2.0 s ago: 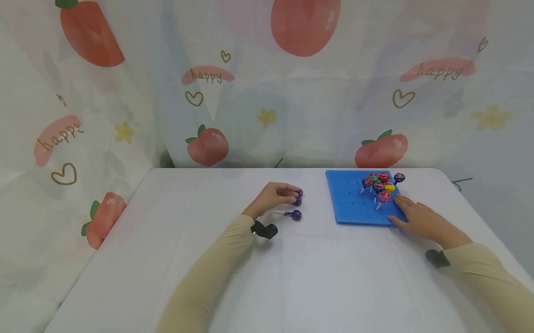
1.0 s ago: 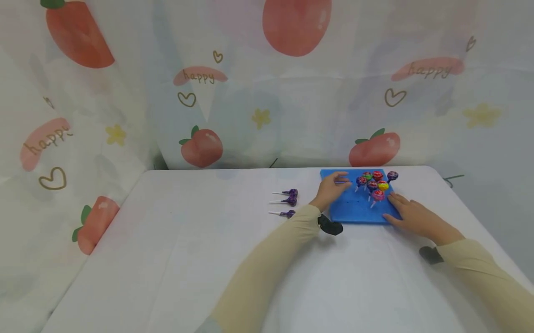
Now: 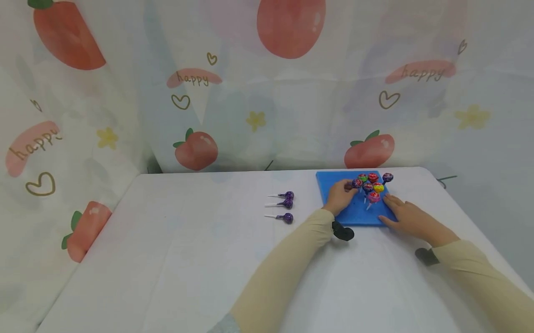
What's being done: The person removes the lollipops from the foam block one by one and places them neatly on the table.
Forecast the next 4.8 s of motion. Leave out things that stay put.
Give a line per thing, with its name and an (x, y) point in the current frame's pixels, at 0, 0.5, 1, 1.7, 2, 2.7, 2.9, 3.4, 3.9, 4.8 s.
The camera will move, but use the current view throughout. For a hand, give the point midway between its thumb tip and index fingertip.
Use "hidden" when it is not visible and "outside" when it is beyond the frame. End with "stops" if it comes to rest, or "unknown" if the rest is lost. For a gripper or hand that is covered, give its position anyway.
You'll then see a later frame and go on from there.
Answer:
purple lollipop: (357, 184) (356, 182) (352, 177) (346, 176) (341, 182) (317, 200) (309, 204) (293, 218) (288, 225) (289, 228)
left hand: (364, 186) (365, 185) (364, 180) (354, 182) (347, 188) (321, 202) (313, 207) (298, 219) (292, 225) (294, 228)

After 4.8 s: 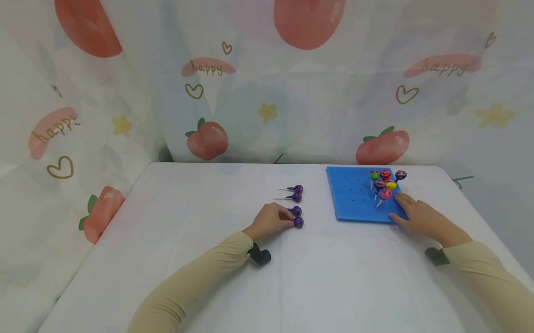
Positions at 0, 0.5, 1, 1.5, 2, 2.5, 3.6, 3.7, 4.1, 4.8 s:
left hand: (303, 222) (302, 222) (299, 220) (296, 212) (305, 196) (340, 181) (389, 189) (390, 191) (394, 196) (393, 198)

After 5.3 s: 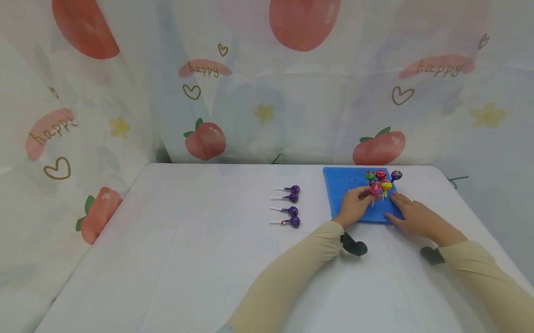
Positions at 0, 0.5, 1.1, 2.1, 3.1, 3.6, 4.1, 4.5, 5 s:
pink lollipop: (375, 189) (371, 183) (353, 173) (293, 165) (265, 176) (262, 183) (266, 187) stops
left hand: (385, 193) (381, 188) (360, 180) (300, 171) (271, 179) (268, 184) stops

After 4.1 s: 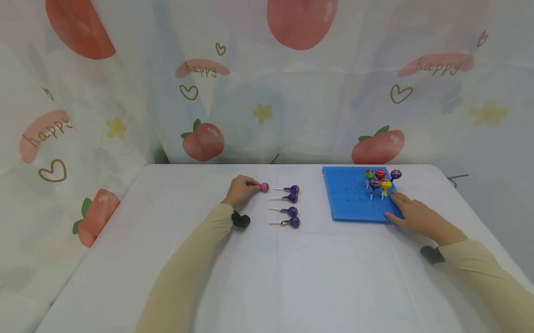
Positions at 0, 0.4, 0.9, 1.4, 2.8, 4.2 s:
left hand: (270, 187) (270, 188) (267, 188) (264, 185) (323, 163) (375, 185)

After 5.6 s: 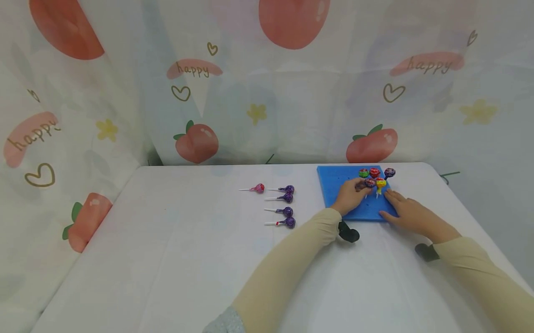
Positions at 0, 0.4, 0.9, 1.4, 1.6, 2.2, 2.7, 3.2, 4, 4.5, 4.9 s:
dark purple lollipop with red logo: (370, 183) (367, 182) (364, 180) (364, 178) (364, 176) (363, 174) (349, 172) (337, 173) (300, 168) (276, 169) (267, 176)
left hand: (378, 186) (376, 184) (374, 183) (375, 182) (375, 182) (372, 180) (358, 181) (343, 182) (306, 177) (282, 176) (272, 181)

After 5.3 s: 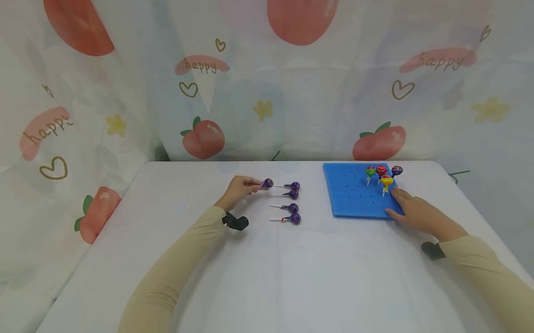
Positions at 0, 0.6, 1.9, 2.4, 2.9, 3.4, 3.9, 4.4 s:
dark purple lollipop with red logo: (267, 183) (264, 191) (263, 195) stops
left hand: (272, 185) (268, 189) (267, 193) stops

